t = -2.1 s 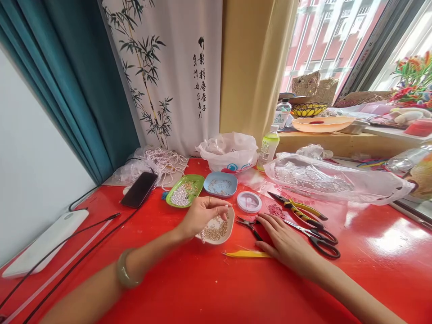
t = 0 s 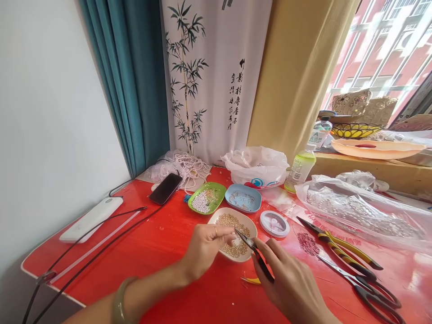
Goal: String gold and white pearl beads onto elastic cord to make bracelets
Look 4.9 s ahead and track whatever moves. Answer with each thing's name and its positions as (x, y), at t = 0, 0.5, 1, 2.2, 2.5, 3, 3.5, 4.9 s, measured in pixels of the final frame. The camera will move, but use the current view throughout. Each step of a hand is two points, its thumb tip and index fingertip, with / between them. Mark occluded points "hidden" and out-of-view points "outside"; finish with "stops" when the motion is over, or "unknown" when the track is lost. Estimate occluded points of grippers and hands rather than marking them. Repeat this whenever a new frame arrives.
small black-handled pliers: (257, 254) (257, 257) (256, 261) (256, 259) (256, 261) (258, 258) (257, 259) (255, 264)
white pearl bead bracelet: hidden (207, 268) (207, 269) (216, 259) (218, 258) (219, 254) (220, 254) (223, 256)
left hand: (235, 234)/(238, 243) (235, 228)/(239, 227) (237, 233)/(240, 235) (234, 241)/(239, 232) (235, 240)/(239, 233) (232, 238)/(238, 232) (232, 240)/(237, 234) (235, 240)/(236, 238)
right hand: (256, 257)/(249, 239) (261, 252)/(244, 266) (259, 253)/(242, 267) (255, 268)/(241, 256) (253, 268)/(241, 256) (255, 266)/(248, 255) (255, 267)/(248, 262) (250, 270)/(246, 274)

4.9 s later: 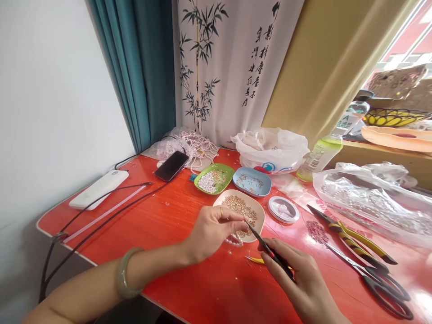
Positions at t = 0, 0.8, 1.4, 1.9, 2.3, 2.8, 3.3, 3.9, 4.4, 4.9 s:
left hand: (249, 223)/(249, 222) (244, 219)/(249, 220) (243, 220)/(248, 219) (242, 223)/(249, 220) (241, 224)/(250, 220) (249, 222)/(251, 213) (248, 221)/(247, 215) stops
right hand: (264, 254)/(257, 257) (263, 253)/(257, 248) (263, 254)/(256, 249) (263, 256)/(256, 255) (260, 255)/(255, 248) (267, 251)/(260, 245) (264, 252)/(256, 248) (266, 249)/(258, 238) (266, 250)/(258, 240) (268, 251)/(262, 247)

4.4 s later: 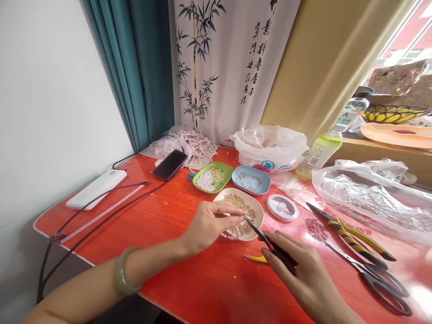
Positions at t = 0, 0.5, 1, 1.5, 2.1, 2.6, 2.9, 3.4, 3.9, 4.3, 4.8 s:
small black-handled pliers: (271, 245) (271, 245) (270, 248) (265, 244) (267, 250) (262, 250) (260, 250) (256, 248) (260, 247) (265, 251) (276, 247)
white pearl bead bracelet: (232, 231) (230, 233) (230, 232) (233, 231) (231, 239) (225, 236) (224, 235) (226, 232) (224, 238) stops
left hand: (244, 218)/(246, 215) (245, 219)/(246, 214) (244, 222)/(245, 215) (244, 216)/(245, 213) (246, 224)/(248, 220) (245, 226)/(244, 226) (243, 225)/(244, 226) (241, 221)/(243, 222) (243, 225)/(243, 229) (241, 230)/(243, 232) (242, 229)/(242, 229)
right hand: (265, 248)/(257, 238) (266, 249)/(260, 245) (264, 250)/(262, 257) (259, 248)/(259, 257) (262, 252)/(257, 251) (259, 254)/(253, 253) (258, 254)/(253, 256) (255, 250)/(252, 253) (265, 253)/(257, 241) (270, 254)/(259, 247) (276, 253)/(270, 249)

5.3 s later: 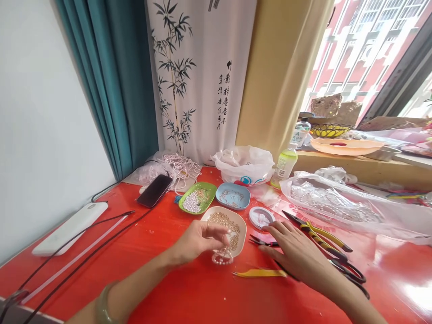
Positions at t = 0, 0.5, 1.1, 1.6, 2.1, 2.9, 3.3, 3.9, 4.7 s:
small black-handled pliers: (270, 247) (285, 256) stops
white pearl bead bracelet: (222, 255) (246, 250) hidden hidden hidden hidden (272, 248) (247, 249) (234, 235)
small clear plastic pouch: hidden hidden hidden hidden (237, 236) (227, 284) (221, 264) (224, 265) (230, 243)
left hand: (227, 244)/(230, 233) (241, 263)/(248, 248) (243, 273)/(248, 272) (244, 277)/(250, 280) (229, 230)/(224, 205) (226, 273)/(234, 265) (232, 259)/(232, 263) (236, 267)/(237, 268) (234, 262)/(241, 234)
right hand: (261, 249)/(260, 239) (251, 243)/(248, 249) (269, 198)/(268, 194) unknown

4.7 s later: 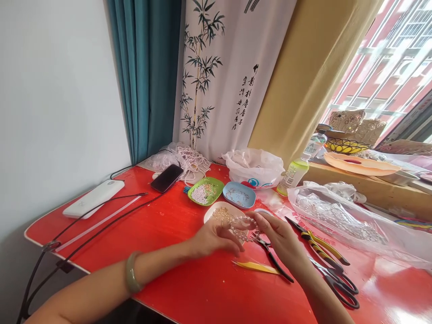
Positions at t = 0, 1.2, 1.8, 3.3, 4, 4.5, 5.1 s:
white pearl bead bracelet: (242, 228) (236, 240) (235, 252) (214, 239) (200, 258) (189, 278) (205, 264)
small clear plastic pouch: (236, 234) (233, 235) (235, 252) (214, 237) (199, 257) (189, 277) (206, 272)
left hand: (240, 250)/(247, 229) (233, 224)/(238, 216) (239, 230)/(247, 232) (222, 215)/(228, 226) (219, 253)/(217, 250) (219, 266)/(220, 270) (185, 293)/(208, 282)
right hand: (254, 216)/(244, 217) (255, 220)/(252, 210) (245, 228)/(238, 228) (266, 156)/(268, 157) (275, 157)/(276, 154) (224, 259)/(209, 257) (232, 285)/(225, 289)

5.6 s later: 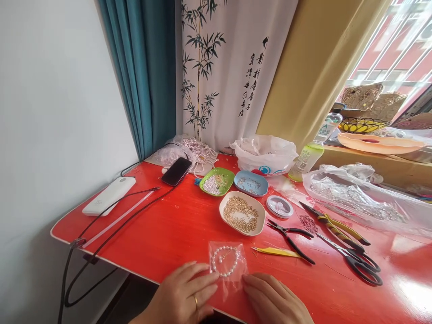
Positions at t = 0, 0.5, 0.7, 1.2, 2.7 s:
white pearl bead bracelet: (225, 261) (225, 269) stops
left hand: (210, 307)/(219, 287) (208, 311)/(216, 287) (209, 314)/(217, 283) (207, 289)/(215, 291) (204, 279)/(204, 287)
right hand: (255, 304)/(241, 291) (254, 303)/(242, 291) (256, 301)/(246, 296) (253, 293)/(249, 297) (250, 285)/(250, 295)

